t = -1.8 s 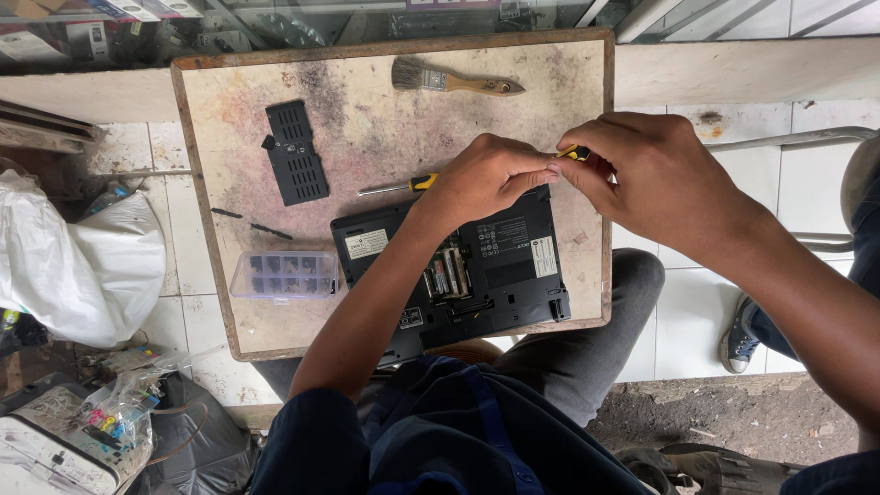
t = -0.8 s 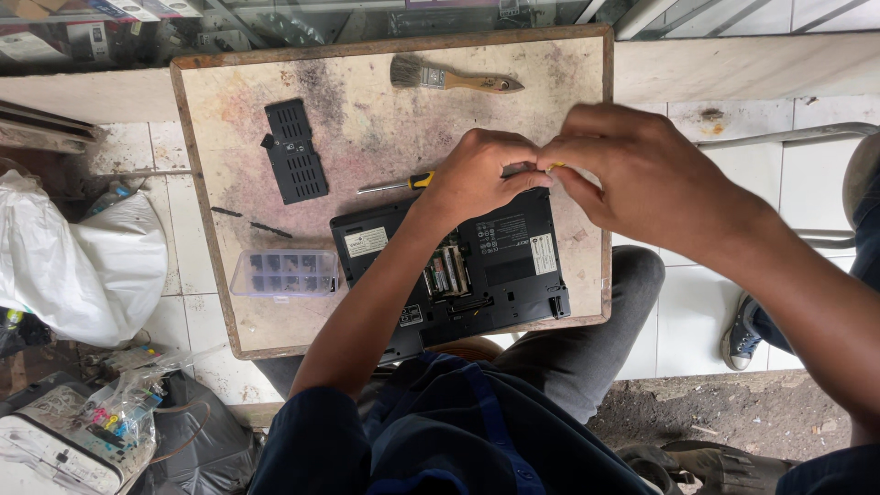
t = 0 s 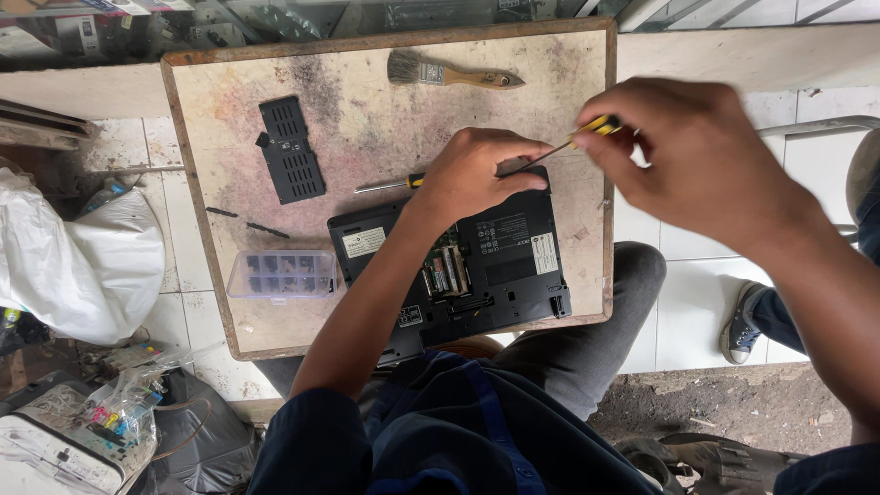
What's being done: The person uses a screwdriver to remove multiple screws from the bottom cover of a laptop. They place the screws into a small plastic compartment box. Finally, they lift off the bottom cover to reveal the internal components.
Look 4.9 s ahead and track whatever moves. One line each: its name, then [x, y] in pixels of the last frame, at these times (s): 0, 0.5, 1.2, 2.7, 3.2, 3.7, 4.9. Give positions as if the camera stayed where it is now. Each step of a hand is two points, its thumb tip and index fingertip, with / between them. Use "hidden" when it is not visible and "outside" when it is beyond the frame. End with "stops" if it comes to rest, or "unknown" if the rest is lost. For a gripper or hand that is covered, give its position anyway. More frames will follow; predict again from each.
long thin screwdriver with yellow-black handle: [580, 135] [627, 158] [632, 292] [617, 352] [605, 338] [613, 349] [622, 354]
left hand: [546, 188]/[549, 153] [466, 221]/[489, 186] [532, 255]/[535, 222] [513, 244]/[529, 224] [587, 335]/[601, 338] [595, 339]/[599, 340] [610, 340]/[618, 348]
right hand: [581, 133]/[588, 128] [635, 116]/[647, 118] [639, 283]/[642, 271] [636, 364]/[642, 344] [610, 351]/[602, 328] [615, 369]/[621, 342] [630, 378]/[628, 364]

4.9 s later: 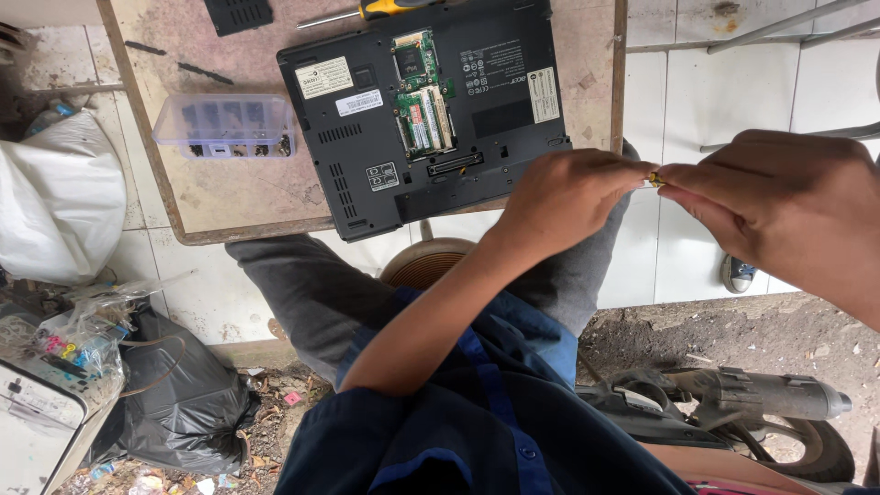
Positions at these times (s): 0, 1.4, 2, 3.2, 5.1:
long thin screwdriver with yellow-black handle: [652, 179] [647, 180] [659, 181] [668, 195] hidden
left hand: [634, 176]/[644, 185] [635, 185]/[644, 176] [643, 192]/[658, 174] [652, 197]/[649, 184] [524, 164]/[539, 155]
right hand: [666, 193]/[664, 175] [666, 222]/[665, 171] [694, 209]/[660, 186] [694, 216]/[678, 193] unknown

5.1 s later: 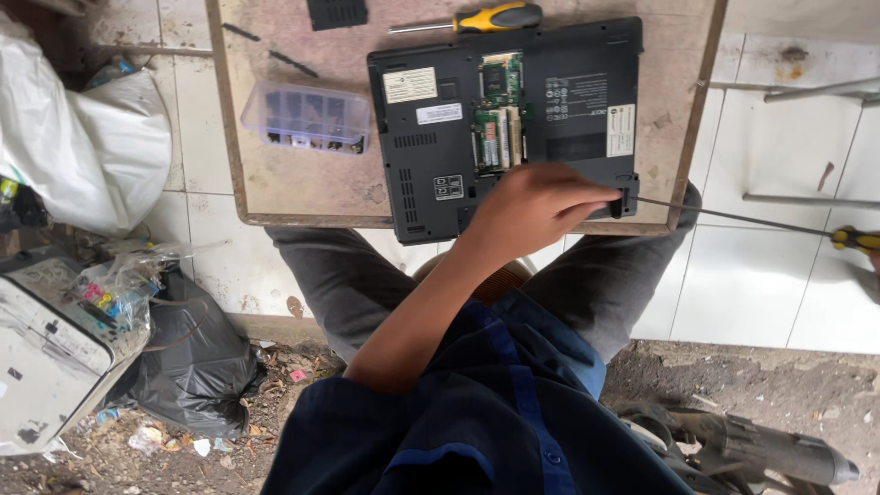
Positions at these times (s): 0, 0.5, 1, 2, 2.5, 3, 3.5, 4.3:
long thin screwdriver with yellow-black handle: hidden hidden hidden [772, 100] [656, 174] [638, 189] [646, 179] [655, 141]
black laptop bottom cover with motherboard: [505, 131] [505, 131] [505, 131] [505, 131] [508, 142] [513, 139] [524, 139] [527, 130]
left hand: [592, 203]/[611, 199] [345, 147]/[354, 150] [357, 124]/[354, 128] [422, 154]/[411, 143] [459, 131]/[376, 79] [441, 107]/[350, 53] [419, 109]/[355, 50] [409, 98]/[367, 44]

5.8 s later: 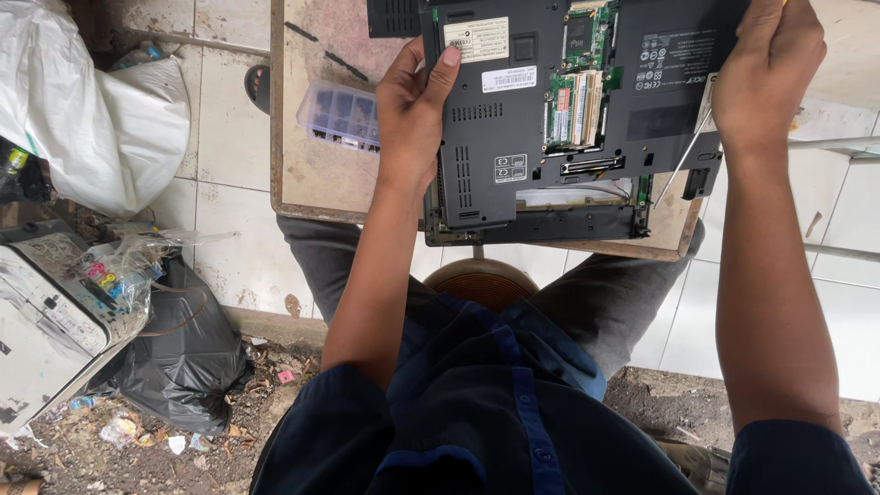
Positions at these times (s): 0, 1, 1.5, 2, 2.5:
long thin screwdriver with yellow-black handle: [707, 117] [746, 37] [688, 67] [669, 81] [675, 112]
black laptop bottom cover with motherboard: [577, 99] outside outside [584, 5] [572, 66]
left hand: [455, 52]/[456, 36] outside outside outside/[433, 7] [372, 34]/[431, 57]
right hand: outside/[748, 39] outside outside outside/[699, 23] [745, 15]/[701, 31]

